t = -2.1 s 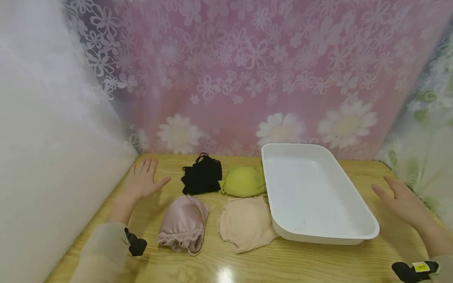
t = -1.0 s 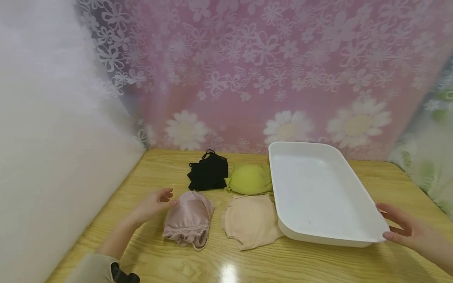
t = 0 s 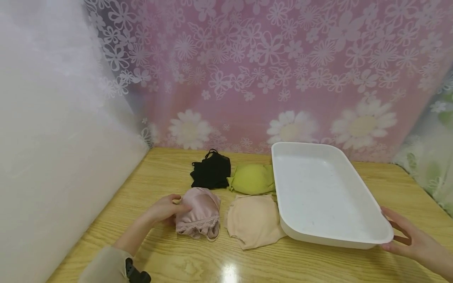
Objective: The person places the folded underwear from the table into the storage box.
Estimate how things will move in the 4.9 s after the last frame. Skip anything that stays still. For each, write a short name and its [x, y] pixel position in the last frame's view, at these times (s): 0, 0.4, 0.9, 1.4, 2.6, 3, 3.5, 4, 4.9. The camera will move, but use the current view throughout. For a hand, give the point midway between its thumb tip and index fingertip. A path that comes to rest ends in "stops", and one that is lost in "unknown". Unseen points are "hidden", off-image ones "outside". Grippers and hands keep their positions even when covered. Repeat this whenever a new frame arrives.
pink satin bra: [199, 212] [202, 211] [204, 211] [195, 203] [233, 162] [264, 143] [301, 148] [313, 162] [310, 178]
left hand: [191, 202] [195, 201] [193, 204] [187, 194] [225, 148] [252, 129] [288, 133] [301, 149] [299, 162]
right hand: [383, 219] [383, 219] [383, 221] [386, 225] [388, 225] stops

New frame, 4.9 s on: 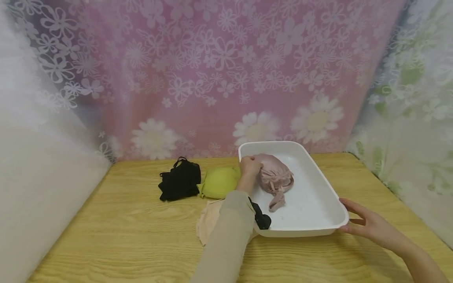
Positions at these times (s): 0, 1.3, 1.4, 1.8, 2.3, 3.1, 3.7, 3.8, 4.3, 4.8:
beige bra: [210, 221] [210, 221] [210, 221] [210, 221] [210, 221] [221, 226] [221, 225] [220, 224] [211, 199] [231, 169]
left hand: [264, 161] [223, 152] [221, 157] [218, 178] [219, 202] [221, 209] [218, 212] [216, 210] [207, 184] [223, 156]

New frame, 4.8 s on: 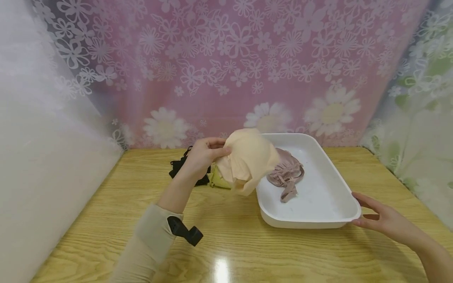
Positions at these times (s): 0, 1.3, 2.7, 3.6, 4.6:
beige bra: [248, 159] [286, 197] stops
yellow-green bra: [221, 178] [221, 178] [221, 178] [221, 178] [230, 175]
left hand: [236, 146] [284, 182] [244, 168] [224, 160] [227, 168]

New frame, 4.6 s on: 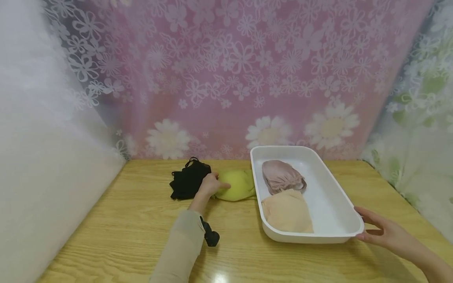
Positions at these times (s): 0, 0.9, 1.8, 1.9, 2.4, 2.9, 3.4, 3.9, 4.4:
yellow-green bra: [235, 185] [234, 184] [226, 165] [230, 161] [248, 155] [271, 156] [283, 167] [286, 173] [288, 174]
left hand: [229, 178] [225, 179] [219, 157] [220, 154] [239, 145] [262, 145] [275, 158] [273, 167] [274, 165]

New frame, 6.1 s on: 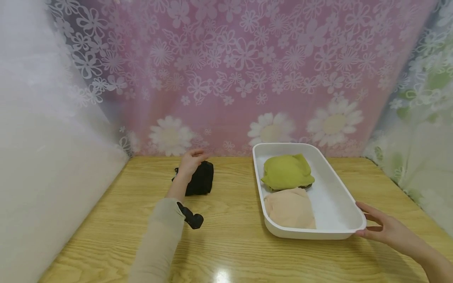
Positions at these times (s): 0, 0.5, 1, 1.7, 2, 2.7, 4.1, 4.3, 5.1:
black bra: [197, 178] [197, 178] [194, 177] [195, 177] [195, 177] [189, 175] [243, 162] [254, 165] [292, 188]
left hand: [213, 152] [196, 163] [191, 170] [190, 173] [188, 174] [182, 166] [234, 150] [245, 153] [282, 171]

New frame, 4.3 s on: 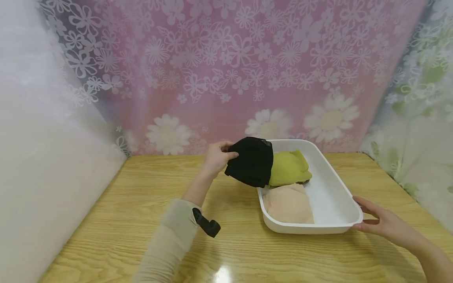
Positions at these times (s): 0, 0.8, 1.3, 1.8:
black bra: [251, 161] [289, 183] [291, 196] [289, 198]
left hand: [243, 150] [280, 167] [286, 179] [279, 185]

